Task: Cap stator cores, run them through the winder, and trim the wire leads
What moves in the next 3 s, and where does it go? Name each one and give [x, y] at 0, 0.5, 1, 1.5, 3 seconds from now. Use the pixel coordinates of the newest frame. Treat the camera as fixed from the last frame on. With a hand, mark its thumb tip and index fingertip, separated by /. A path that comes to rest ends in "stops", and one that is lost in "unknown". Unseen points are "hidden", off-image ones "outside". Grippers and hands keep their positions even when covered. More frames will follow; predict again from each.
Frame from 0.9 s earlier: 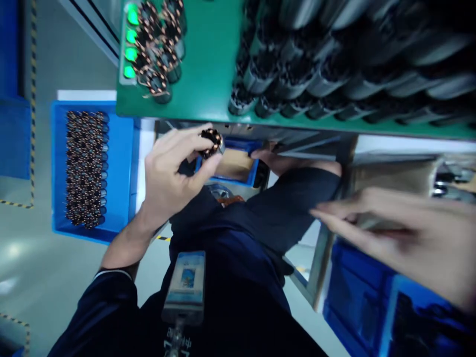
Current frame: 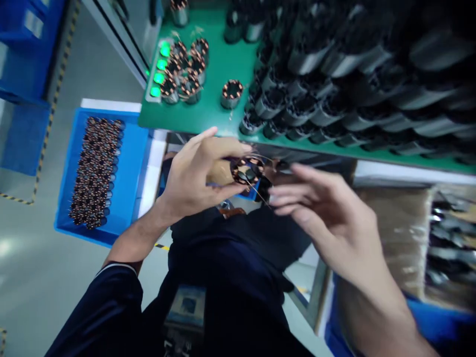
copper-wound stator core: [248, 171] [287, 196] [310, 198] [305, 208] [267, 202]
left hand: [246, 174]/[239, 152] [269, 206]/[269, 198] [260, 206]/[257, 202] [263, 200]/[264, 197] [291, 228]/[288, 193]
right hand: [281, 211]/[281, 174] [283, 198]/[283, 182] [311, 205]/[309, 172] [317, 207]/[300, 176] [319, 201]/[316, 197]

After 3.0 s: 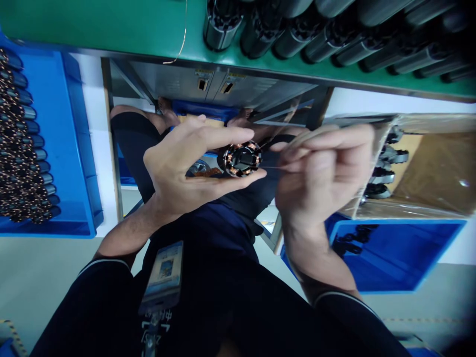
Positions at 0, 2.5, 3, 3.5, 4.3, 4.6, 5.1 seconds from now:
copper-wound stator core: [240, 159] [261, 199] [242, 180] [241, 184] [151, 63] outside outside
left hand: [272, 189]/[272, 139] [256, 213]/[259, 223] [244, 191]/[259, 194] [244, 195]/[254, 181] [174, 73]/[163, 79] [186, 8]/outside [177, 19]/outside
right hand: [307, 146]/[302, 141] [265, 210]/[257, 209] unknown

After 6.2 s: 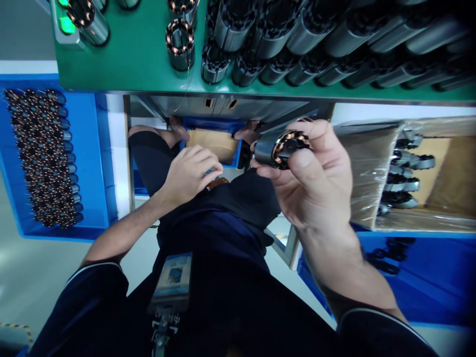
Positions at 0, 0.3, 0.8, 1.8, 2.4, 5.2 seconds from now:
copper-wound stator core: [283, 150] [262, 158] [250, 181] [242, 185] [232, 170] [233, 192]
left hand: [223, 167]/[218, 170] [253, 158]/[241, 150] [249, 176]/[249, 171] [246, 189]/[265, 166] [262, 193]/[244, 158] [237, 206]/[248, 193]
right hand: [285, 156]/[290, 131] [253, 163]/[271, 142] [243, 192]/[256, 153] [245, 184]/[254, 175] [251, 174]/[252, 174] unknown

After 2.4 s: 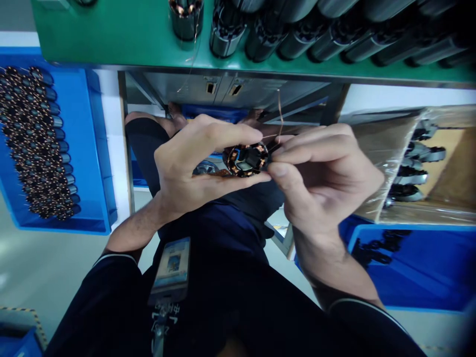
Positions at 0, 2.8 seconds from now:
copper-wound stator core: [246, 159] [243, 184]
left hand: [280, 185]/[262, 144] [245, 199]/[258, 185]

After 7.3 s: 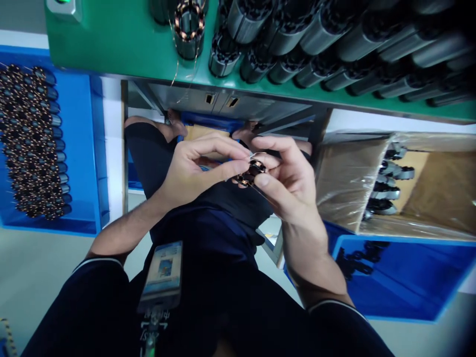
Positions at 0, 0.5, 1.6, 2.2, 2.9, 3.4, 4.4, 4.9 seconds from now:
copper-wound stator core: [249, 173] [236, 172] [224, 173] [221, 172] [220, 176] [227, 192] [248, 200] [233, 196]
left hand: [250, 171]/[246, 163] [237, 207]/[234, 152] [254, 195]/[243, 163] [237, 176]/[235, 157] [215, 155]/[230, 177] [229, 207]/[242, 193] [239, 211]/[255, 213] [227, 204]/[244, 208]
right hand: [250, 186]/[254, 143] [238, 188]/[247, 139] [238, 185]/[247, 177] [229, 178]/[224, 161] [236, 187]/[234, 187] [251, 209]/[257, 195] [247, 218]/[255, 218] [255, 229]/[261, 216]

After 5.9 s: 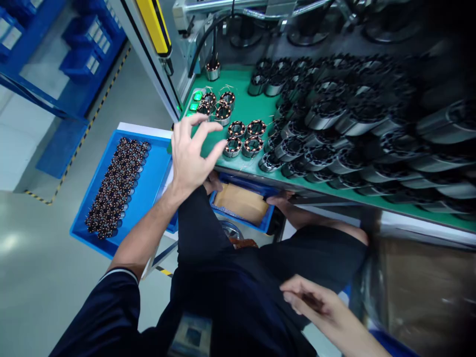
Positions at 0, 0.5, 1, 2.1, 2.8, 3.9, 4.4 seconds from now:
copper-wound stator core: [223, 113] [209, 109] [309, 257] [330, 263] [303, 254] [289, 242] [287, 243]
left hand: [225, 143]/[219, 130] [244, 127]/[224, 106] [304, 263]/[320, 250] [286, 239]/[278, 239] [284, 239]/[277, 242] [319, 257]/[307, 232] [308, 262]/[295, 232]
right hand: [281, 290]/[282, 300] [276, 275]/[276, 280] [306, 249]/[299, 208] [333, 262]/[334, 223] [299, 268]/[314, 228] [345, 255]/[344, 251] [301, 250]/[309, 255]

